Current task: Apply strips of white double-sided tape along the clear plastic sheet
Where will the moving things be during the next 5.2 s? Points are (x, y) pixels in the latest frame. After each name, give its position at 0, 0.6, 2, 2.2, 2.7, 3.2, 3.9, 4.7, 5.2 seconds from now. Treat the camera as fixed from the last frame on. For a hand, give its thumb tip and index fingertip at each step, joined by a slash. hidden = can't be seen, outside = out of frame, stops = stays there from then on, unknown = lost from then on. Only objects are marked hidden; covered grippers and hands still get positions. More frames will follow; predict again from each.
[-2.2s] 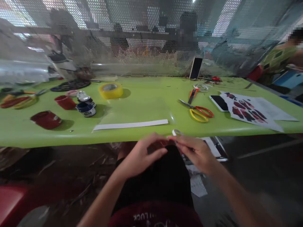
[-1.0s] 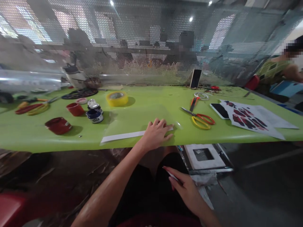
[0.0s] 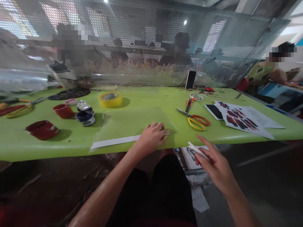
clear plastic sheet with white tape strips: (130, 125) (135, 122) (152, 117) stops
white double-sided tape roll: (198, 151) (185, 157) (155, 142) (154, 140) (146, 132) (142, 122) (137, 114) (139, 116) (140, 114)
left hand: (166, 136)/(169, 132) (117, 158)/(118, 142) (139, 147)/(138, 151) (134, 142)/(136, 145) (132, 137)/(134, 134) (130, 124)/(129, 123) (118, 121)/(119, 124) (119, 125)/(121, 126) (116, 127)/(118, 123)
right hand: (197, 152)/(196, 136) (190, 153)/(186, 151) (149, 152)/(141, 146) (147, 147)/(140, 144) (137, 140)/(133, 142) (139, 125)/(133, 128) (127, 123)/(131, 126) (129, 127)/(128, 122) (125, 123)/(125, 123)

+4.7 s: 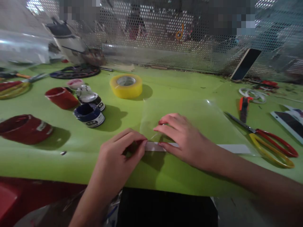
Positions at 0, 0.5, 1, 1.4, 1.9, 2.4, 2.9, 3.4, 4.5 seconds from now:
left hand: (143, 141)/(146, 144) (138, 143)/(141, 136) (139, 156)/(143, 152) (138, 155)/(142, 152) (139, 155)/(141, 153) (139, 154)/(142, 152) (139, 155)/(142, 153) (138, 155)/(143, 152) (138, 154)/(142, 155)
right hand: (158, 144)/(155, 132) (151, 136)/(151, 135) (147, 137)/(146, 133) (147, 137)/(146, 133) (147, 137)/(146, 135) (147, 137)/(145, 136) (147, 137)/(145, 136) (148, 137)/(146, 138) (147, 138)/(144, 133)

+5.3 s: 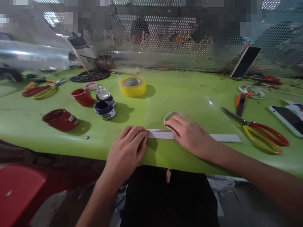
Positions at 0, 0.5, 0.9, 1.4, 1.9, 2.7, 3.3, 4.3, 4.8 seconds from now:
clear plastic sheet with white tape strips: (187, 118) (187, 118) (187, 118) (187, 118) (187, 118) (187, 118) (187, 118) (172, 122) (158, 121)
white double-sided tape roll: (174, 119) (179, 121) (181, 118) (179, 117) (180, 118) (181, 118) (183, 119) (194, 127) (196, 129)
left hand: (146, 138)/(150, 133) (146, 142)/(149, 135) (149, 142)/(153, 131) (151, 136)/(151, 135) (154, 133)/(153, 134) (153, 135)/(156, 137) (149, 141)/(153, 140) (143, 145)/(138, 145) (166, 142)/(164, 131)
right hand: (173, 129)/(165, 127) (164, 130)/(168, 134) (163, 130)/(168, 133) (163, 131)/(168, 134) (165, 132)/(170, 135) (166, 133)/(169, 135) (166, 132)/(172, 132) (190, 135)/(187, 140) (189, 136)/(188, 140)

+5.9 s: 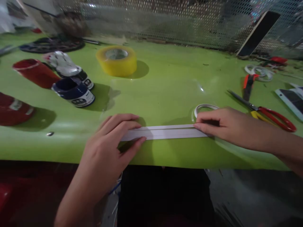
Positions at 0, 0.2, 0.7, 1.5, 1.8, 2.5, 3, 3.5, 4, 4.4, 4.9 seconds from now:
clear plastic sheet with white tape strips: (156, 107) (156, 107) (156, 107) (156, 107) (156, 107) (156, 107) (159, 112) (154, 114) (152, 112) (150, 111) (150, 111)
white double-sided tape roll: (207, 113) (206, 113) (206, 112) (206, 113) (206, 113) (208, 112) (214, 116) (216, 118) (216, 115) (217, 112) (216, 112)
left hand: (141, 134)/(142, 128) (140, 133)/(142, 128) (140, 134)/(142, 129) (140, 134)/(141, 133) (140, 136)/(144, 133) (144, 145)/(152, 127) (142, 149)/(148, 131) (143, 142)/(142, 134) (177, 132)/(180, 128) (178, 132)/(181, 127) (163, 133)/(168, 130)
right hand: (193, 125)/(204, 133) (193, 126)/(204, 133) (193, 127)/(202, 134) (193, 128)/(200, 135) (194, 128)/(201, 135) (193, 127)/(200, 133) (197, 128)/(207, 130) (202, 128)/(210, 137) (198, 127)/(210, 133) (202, 124)/(210, 130) (199, 126)/(210, 133)

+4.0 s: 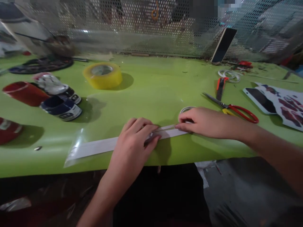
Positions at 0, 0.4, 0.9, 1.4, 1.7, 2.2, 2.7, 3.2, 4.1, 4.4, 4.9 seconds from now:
left hand: (156, 133)/(159, 129) (157, 133)/(159, 128) (143, 135)/(147, 132) (141, 134)/(147, 137) (141, 135)/(146, 133) (141, 135)/(146, 132) (141, 135)/(145, 132) (140, 135)/(146, 133) (138, 135)/(145, 137) stops
right hand: (176, 127)/(187, 130) (178, 124)/(187, 128) (177, 125)/(187, 131) (177, 126)/(187, 132) (178, 126)/(188, 132) (176, 123)/(191, 126) (177, 121)/(190, 127) (177, 126)/(189, 130) stops

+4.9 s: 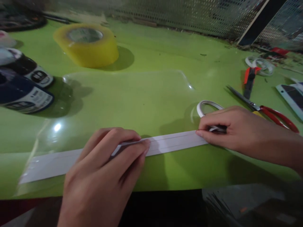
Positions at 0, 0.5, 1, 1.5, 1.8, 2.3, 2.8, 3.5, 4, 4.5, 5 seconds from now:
clear plastic sheet with white tape strips: (125, 116) (125, 116) (125, 116) (127, 137) hidden hidden hidden hidden hidden hidden hidden
white double-sided tape roll: (211, 112) (211, 113) (213, 113) (221, 115) (221, 116) (230, 120) (255, 122) (237, 122) (234, 122) (238, 120) (246, 119)
left hand: (139, 147)/(149, 151) (147, 148)/(156, 147) (171, 157)/(179, 145) (179, 157)/(186, 140) (182, 158)/(190, 137) (185, 154)/(189, 140) (204, 145)/(203, 146) (205, 141)/(199, 143) (209, 142)/(200, 142) (211, 144)/(203, 142) (215, 147)/(205, 142)
right hand: (195, 136)/(210, 141) (196, 135)/(210, 141) (199, 134)/(208, 139) (200, 133)/(216, 138) (204, 133)/(217, 141) (211, 134)/(221, 141) (223, 133)/(223, 139) (219, 132)/(213, 134) (217, 132)/(213, 132) (218, 133)/(212, 134) (228, 137)/(214, 134)

